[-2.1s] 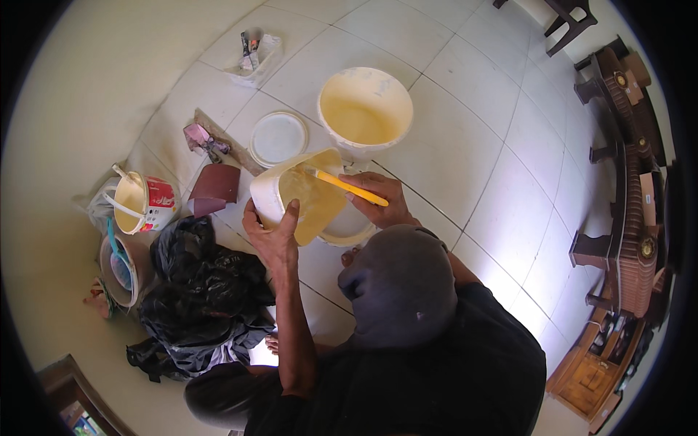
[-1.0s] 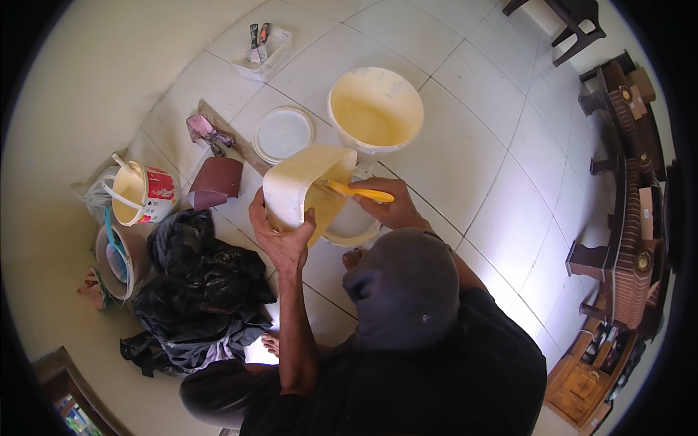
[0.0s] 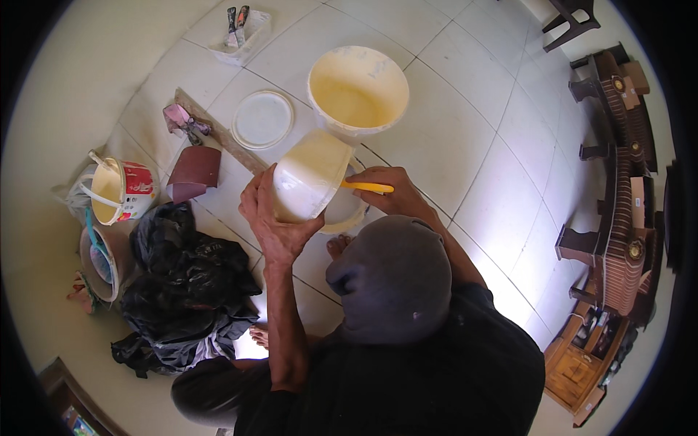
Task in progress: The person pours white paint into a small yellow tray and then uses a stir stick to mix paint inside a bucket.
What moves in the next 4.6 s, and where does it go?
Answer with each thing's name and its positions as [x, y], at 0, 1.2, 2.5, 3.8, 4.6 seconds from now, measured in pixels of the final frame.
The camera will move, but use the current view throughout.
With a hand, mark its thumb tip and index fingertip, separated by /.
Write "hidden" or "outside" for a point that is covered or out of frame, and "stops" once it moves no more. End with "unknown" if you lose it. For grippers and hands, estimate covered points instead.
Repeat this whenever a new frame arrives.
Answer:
yellow plastic paint tray: [312, 175] [284, 171] [287, 172] [251, 214] [261, 218]
yellow-handled paintbrush: [365, 186] [361, 192] [355, 189] [365, 183] [352, 192]
left hand: [316, 214]/[277, 168] [297, 205]/[252, 171] [296, 208]/[254, 172] [237, 252]/[240, 238] [264, 252]/[265, 245]
right hand: [361, 196]/[352, 181] [374, 202]/[365, 187] [370, 202]/[361, 185] [384, 178]/[380, 179] [401, 194]/[394, 200]

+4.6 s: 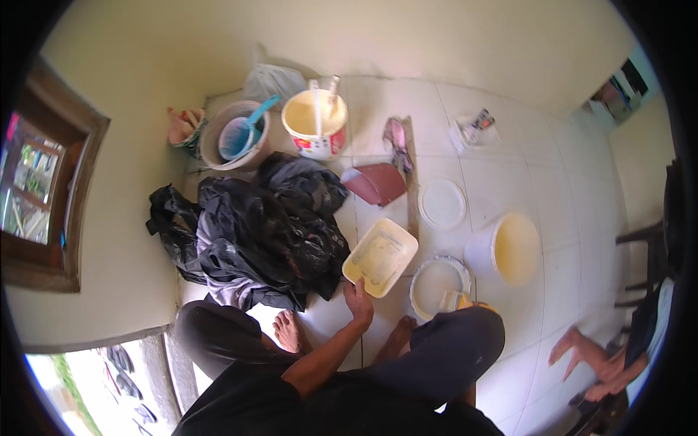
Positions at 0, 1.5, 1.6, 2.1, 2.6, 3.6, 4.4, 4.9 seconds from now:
curled maroon sandpaper sheet: [375, 183] [375, 183] [375, 183] [366, 172] [425, 152] [442, 161] stops
red-labelled paint bucket: [315, 123] [315, 123] [315, 123] [315, 123] [315, 123] [323, 123] [343, 145] [362, 177]
left hand: [358, 278]/[360, 275] [363, 247]/[338, 238] [374, 273]/[350, 262] [330, 269]/[312, 263] [333, 265]/[314, 259] [316, 249]/[314, 249] [312, 239]/[309, 238] [349, 190]/[324, 177]
right hand: [473, 328]/[465, 328] [480, 219]/[491, 232] [425, 193]/[442, 186] [373, 186]/[371, 164] [436, 166]/[439, 150] [350, 117]/[351, 129] [361, 152]/[360, 167] [377, 195]/[371, 205]

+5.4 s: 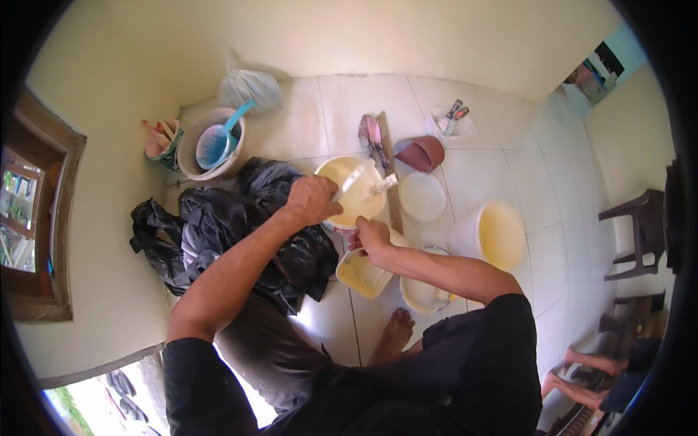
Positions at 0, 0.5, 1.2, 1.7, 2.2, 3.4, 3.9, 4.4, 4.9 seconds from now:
paint-covered stir stick: [383, 185] [386, 185] [360, 190] [352, 194] [363, 192] [375, 187] [369, 186] [367, 187] [361, 186]
left hand: [337, 206]/[326, 199] [309, 191]/[304, 196] [310, 186]/[310, 193] stops
right hand: [357, 219]/[352, 231] [375, 191]/[394, 191] [364, 174]/[365, 169] [363, 172]/[364, 165] [359, 174]/[364, 171] [365, 177]/[365, 170] [358, 176]/[365, 170] stops

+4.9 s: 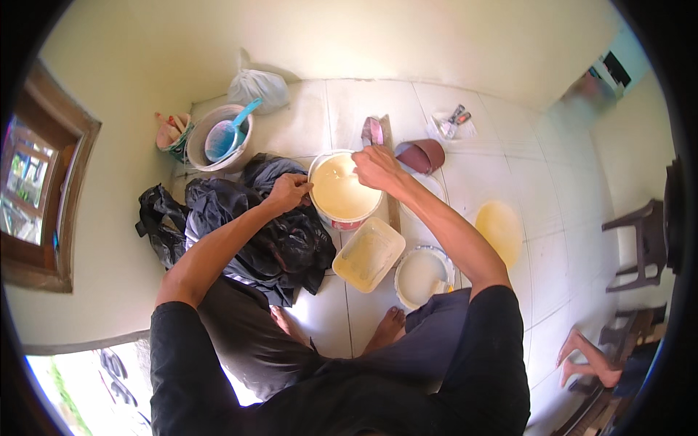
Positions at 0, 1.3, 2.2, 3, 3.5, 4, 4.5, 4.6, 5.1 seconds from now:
paint-covered stir stick: [351, 172] [354, 189] [355, 170] [339, 191] [343, 187] hidden hidden hidden hidden
right hand: [361, 170]/[364, 167] [355, 184]/[359, 178] [362, 166]/[364, 163] [342, 192]/[344, 186] [350, 189]/[353, 182] [354, 187]/[354, 183] [359, 173]/[360, 169] stops

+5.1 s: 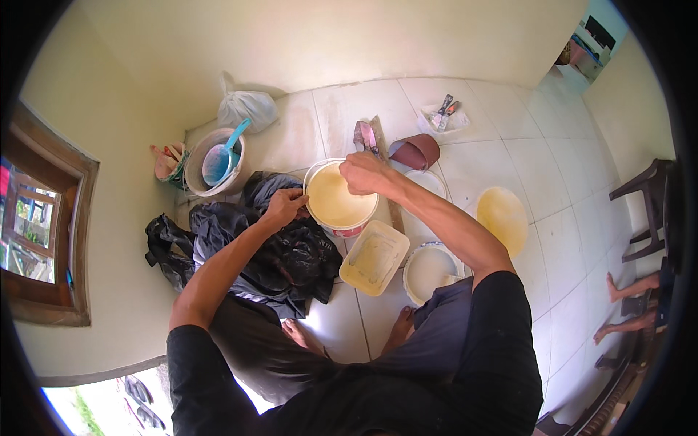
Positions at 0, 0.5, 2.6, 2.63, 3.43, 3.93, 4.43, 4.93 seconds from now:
paint-covered stir stick: hidden hidden [350, 180] [350, 180] [344, 194] [350, 191] stops

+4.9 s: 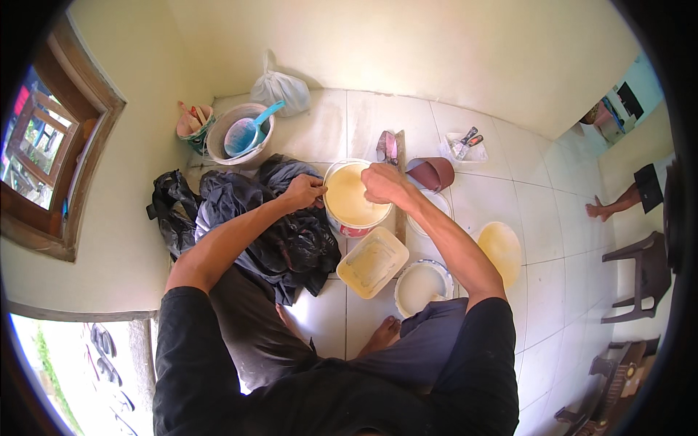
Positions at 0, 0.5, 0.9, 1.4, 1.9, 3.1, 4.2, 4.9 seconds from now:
right hand: [372, 190]/[374, 187] [374, 188]/[377, 184] [371, 181]/[374, 176] [369, 181]/[372, 176] [372, 181]/[374, 178] [357, 192]/[362, 187] [371, 186]/[374, 180] [360, 188]/[363, 184]

